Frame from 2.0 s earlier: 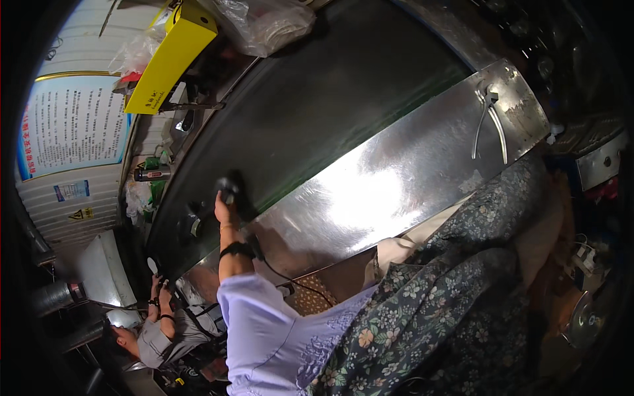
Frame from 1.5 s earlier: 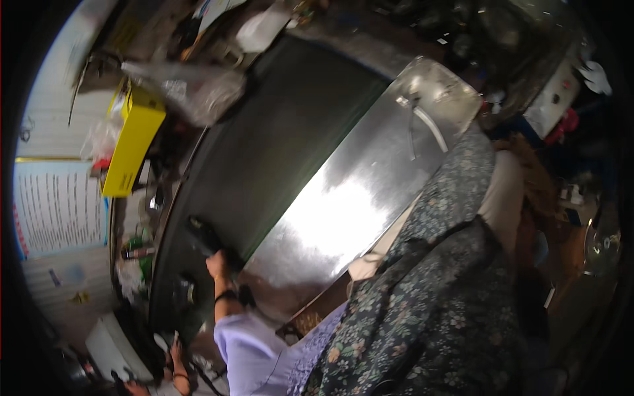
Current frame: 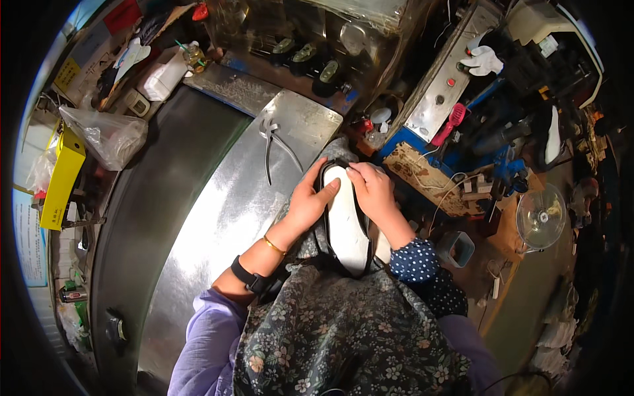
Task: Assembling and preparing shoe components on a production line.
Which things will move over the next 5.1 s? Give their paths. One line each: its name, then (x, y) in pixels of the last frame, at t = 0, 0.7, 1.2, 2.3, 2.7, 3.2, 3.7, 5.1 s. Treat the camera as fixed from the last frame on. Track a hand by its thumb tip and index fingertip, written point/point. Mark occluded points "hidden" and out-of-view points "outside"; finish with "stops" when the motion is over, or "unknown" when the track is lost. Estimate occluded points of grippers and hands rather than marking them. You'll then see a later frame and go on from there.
black leather shoe on a last with white insole: (346, 218) (344, 195) (343, 203) (331, 233) (333, 228) (310, 214) (326, 207) (248, 188)
left hand: (337, 184)/(327, 161) (337, 175)/(319, 138) (344, 187)/(329, 150) (329, 190)/(323, 171) (330, 183)/(326, 169) (301, 173)/(290, 180) (278, 169)/(304, 177) (242, 218)/(225, 190)
right hand: (352, 172)/(353, 167) (352, 139)/(358, 147) (339, 177)/(334, 148) (338, 198)/(340, 214) (337, 202)/(340, 198) (321, 186)/(334, 184) (339, 182)/(340, 176) (530, 147)/(550, 141)

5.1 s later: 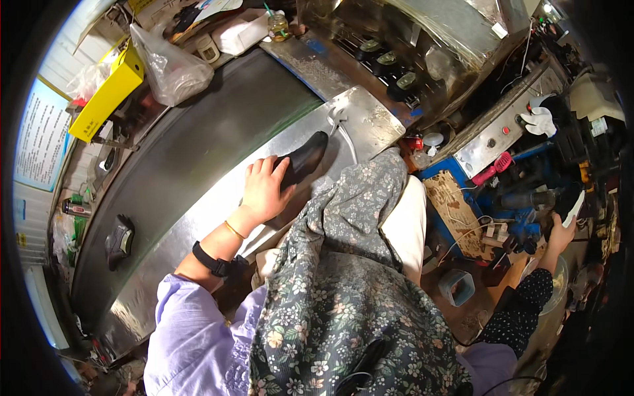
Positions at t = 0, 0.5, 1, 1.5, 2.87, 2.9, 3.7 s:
black leather shoe on a last with white insole: (300, 163) (293, 196) (293, 196) (293, 196) (339, 213) (346, 212) (559, 197)
black leather shoe on a last with white insole: (570, 206) (458, 170) (346, 124) (345, 41) (355, 49) stops
left hand: (289, 189)/(281, 157) (330, 123)/(345, 140) (291, 117)/(305, 120) (346, 55)/(334, 40) (339, 225)/(344, 197) (340, 232)/(351, 202) (352, 245)/(358, 234)
right hand: (557, 213)/(575, 213) (455, 239)/(485, 192) (393, 165)/(392, 138) (401, 197)/(405, 184) (364, 208)/(363, 173) (364, 223)/(360, 180) (526, 229)/(554, 215)

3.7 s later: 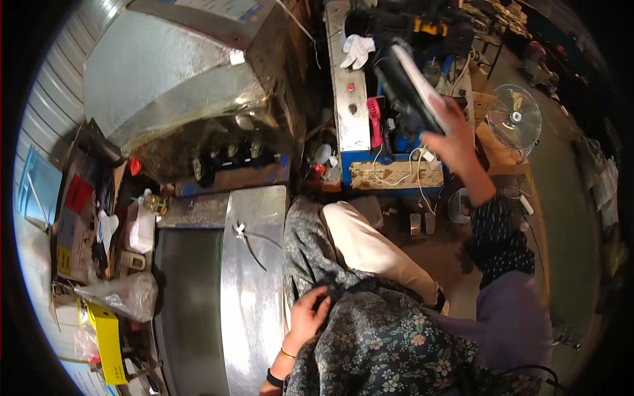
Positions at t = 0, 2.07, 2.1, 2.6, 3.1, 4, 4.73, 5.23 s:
black leather shoe on a last with white insole: (411, 89) hidden hidden hidden hidden (441, 78) stops
black leather shoe on a last with white insole: hidden outside outside (196, 395) (204, 326) (334, 281) (316, 273) (313, 273)
left hand: (329, 300)/(324, 290) outside outside outside (226, 352)/(230, 339) (310, 248)/(304, 224) (308, 245)/(293, 229) (306, 242)/(293, 227)
right hand: (427, 138)/(432, 99) (406, 175)/(399, 167) (404, 185)/(399, 177) (398, 201)/(394, 192) (319, 220)/(309, 215) (315, 244)/(310, 231) (332, 236)/(324, 249) (333, 252)/(326, 257)

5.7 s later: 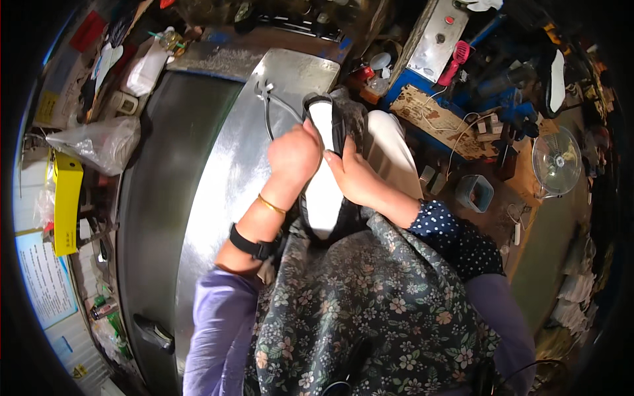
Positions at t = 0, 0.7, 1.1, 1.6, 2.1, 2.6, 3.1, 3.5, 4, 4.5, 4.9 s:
black leather shoe on a last with white insole: (553, 82) (553, 82) (561, 70) (554, 77) (329, 162) (338, 126) (257, 28) stops
black leather shoe on a last with white insole: (323, 168) (320, 145) (246, 156) (235, 156) (235, 156) (235, 141) (241, 150) (488, 67) (560, 77) (558, 75) (558, 60)
left hand: (308, 122)/(299, 139) (318, 179)/(314, 164) (261, 215)/(235, 183) (296, 188)/(292, 166) (303, 148)/(313, 128) (248, 156)/(220, 145) (248, 143)/(250, 135) (343, 193)/(348, 164) (338, 187)/(339, 173) (333, 179)/(333, 168) (342, 179)/(341, 167)
right hand: (330, 151)/(349, 141) (342, 129)/(342, 120) (537, 69)/(547, 62) (532, 99)/(558, 95) (407, 170)/(368, 134) (393, 115)/(369, 107) (278, 140)/(276, 115) (487, 107)/(498, 72) (553, 93)/(563, 73) (539, 89)/(554, 72) (541, 76)/(553, 59)

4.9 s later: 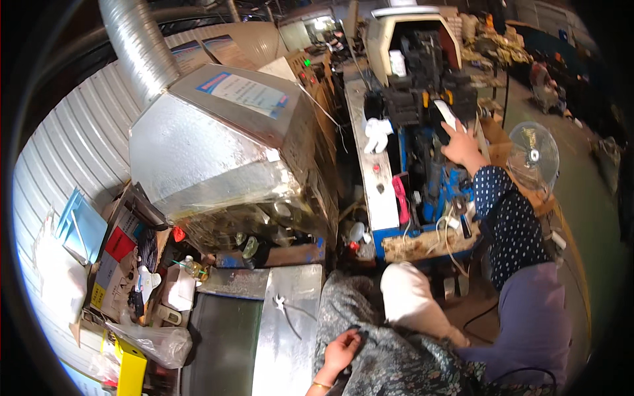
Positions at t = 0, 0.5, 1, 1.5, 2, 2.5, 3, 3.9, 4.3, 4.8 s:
black leather shoe on a last with white insole: (445, 122) (442, 110) (441, 109) (441, 111) (443, 104) (442, 104) (448, 114) (453, 137) stops
left hand: (360, 340)/(357, 332) (389, 316)/(384, 317) stops
right hand: (447, 149)/(445, 123) (442, 134)/(443, 108) (442, 131)/(444, 107) (442, 129)/(445, 105) (445, 118)/(454, 95) (445, 118)/(452, 97) (449, 131)/(457, 110) (456, 155)/(466, 128) stops

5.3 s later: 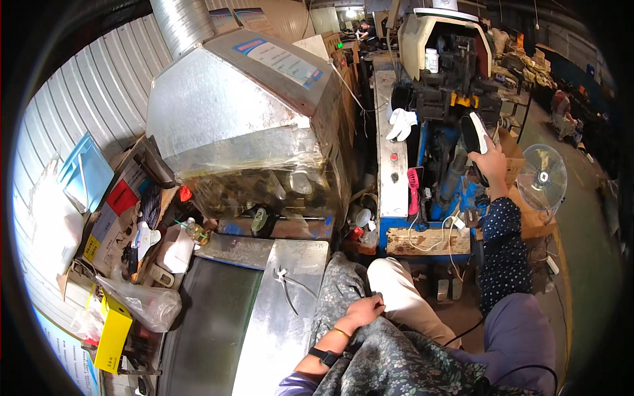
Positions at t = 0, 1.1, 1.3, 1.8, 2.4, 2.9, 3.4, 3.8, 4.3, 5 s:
black leather shoe on a last with white insole: (474, 139) (476, 138) (475, 138) (477, 134) (341, 323) (314, 247) (302, 235) (294, 226) stops
black leather shoe on a last with white insole: hidden hidden hidden hidden outside outside outside (232, 327) (352, 310) (337, 309)
left hand: (385, 307)/(380, 305) (381, 308)/(377, 306) (382, 308)/(378, 306) (382, 306)/(379, 303) (350, 311)/(340, 297) (236, 395)/(222, 393) outside (207, 326)/(216, 319) (364, 306)/(340, 267) (327, 287)/(311, 273)
right hand: (474, 156)/(488, 135) (473, 157)/(487, 136) (474, 157)/(487, 136) (474, 164)/(485, 141) (374, 296)/(357, 286) (340, 231)/(338, 230) (344, 286)/(340, 280) (325, 321)/(312, 291) (349, 299)/(349, 269) (349, 297)/(347, 291)

